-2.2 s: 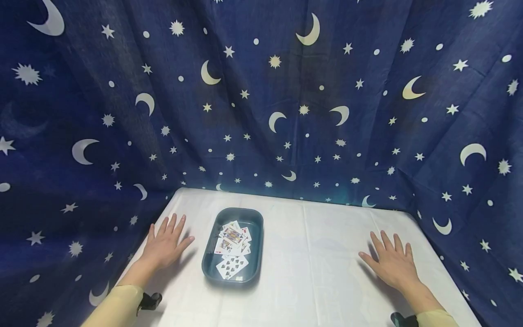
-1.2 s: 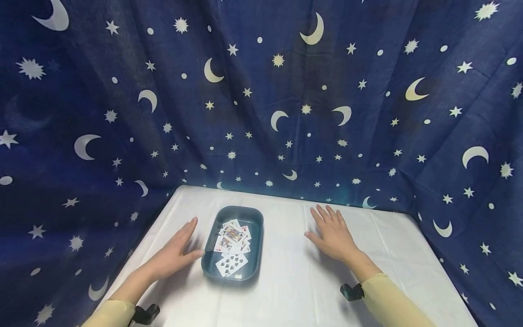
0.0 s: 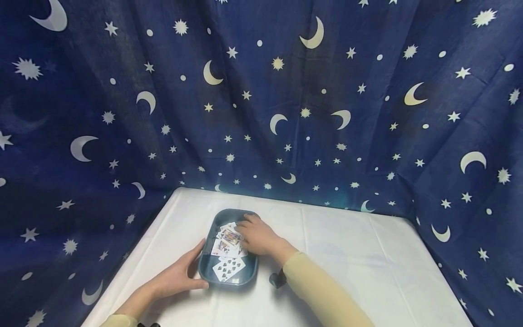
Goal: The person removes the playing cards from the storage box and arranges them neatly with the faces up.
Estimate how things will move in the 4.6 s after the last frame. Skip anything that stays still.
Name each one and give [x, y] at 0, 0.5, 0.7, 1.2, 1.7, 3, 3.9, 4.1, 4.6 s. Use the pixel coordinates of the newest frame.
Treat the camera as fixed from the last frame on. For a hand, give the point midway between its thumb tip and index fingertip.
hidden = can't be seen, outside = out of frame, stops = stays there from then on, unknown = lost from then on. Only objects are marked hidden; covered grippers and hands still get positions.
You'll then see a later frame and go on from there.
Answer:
king playing card: [231, 237] [229, 239] [229, 238] [227, 243] [229, 246] [229, 247] [259, 227] [276, 224] [297, 228]
right hand: [240, 235] [237, 245] [236, 247] [231, 255] [233, 249] [232, 252] [264, 228] [280, 226] [302, 229]

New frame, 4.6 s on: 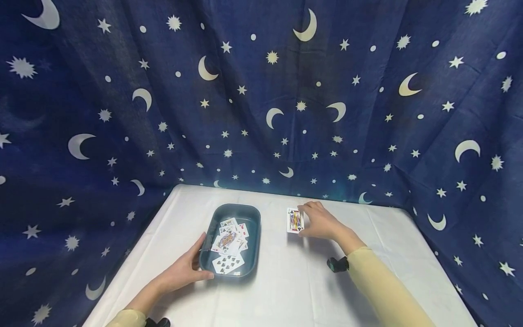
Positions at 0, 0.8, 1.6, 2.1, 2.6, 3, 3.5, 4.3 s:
king playing card: [295, 221] [290, 229] [286, 232] stops
right hand: [300, 222] [295, 232] [290, 233] [289, 234] [289, 234] [289, 234] [289, 233] [287, 219]

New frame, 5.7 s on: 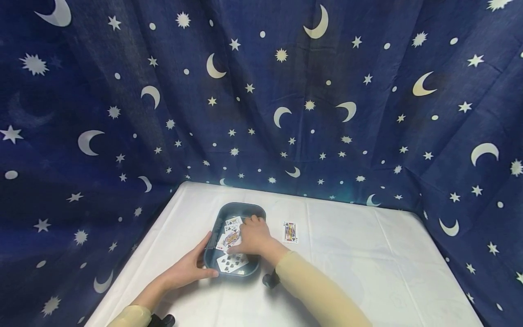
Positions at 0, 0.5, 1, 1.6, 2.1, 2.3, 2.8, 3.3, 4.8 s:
black queen playing card: [232, 239] [231, 240] [232, 239] [233, 240] [234, 237] [238, 229] [276, 212] [305, 217] [316, 234]
right hand: [237, 243] [235, 243] [237, 243] [237, 243] [238, 241] [243, 233] [281, 212] [310, 220] [321, 237]

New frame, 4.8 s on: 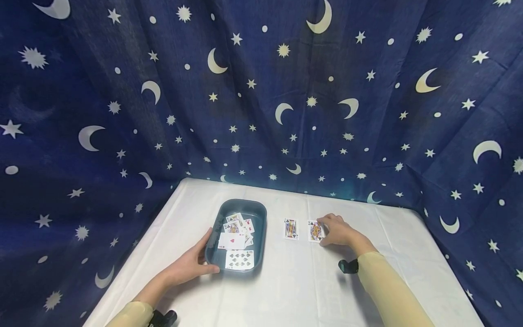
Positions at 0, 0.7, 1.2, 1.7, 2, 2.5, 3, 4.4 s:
right hand: [321, 234] [321, 235] [321, 235] [321, 235] [320, 232] [302, 216] [270, 217] [239, 248]

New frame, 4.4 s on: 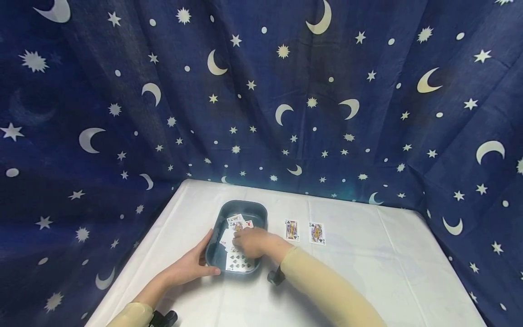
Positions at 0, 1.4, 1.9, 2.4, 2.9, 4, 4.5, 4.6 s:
ace of hearts card: [230, 241] [235, 240] [235, 240] [235, 240] [236, 235] [313, 218] [331, 228] [333, 229]
right hand: [240, 249] [239, 240] [239, 241] [239, 241] [241, 236] [319, 219] [337, 230] [339, 232]

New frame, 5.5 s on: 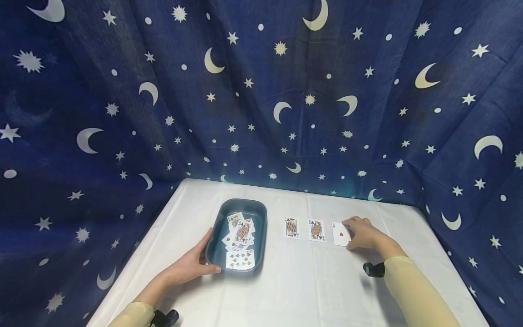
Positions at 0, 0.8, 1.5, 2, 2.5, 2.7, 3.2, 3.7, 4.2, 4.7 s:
right hand: [347, 238] [347, 238] [347, 237] [343, 229] [311, 217] [296, 217] [266, 220] [247, 229] [247, 239] [247, 237]

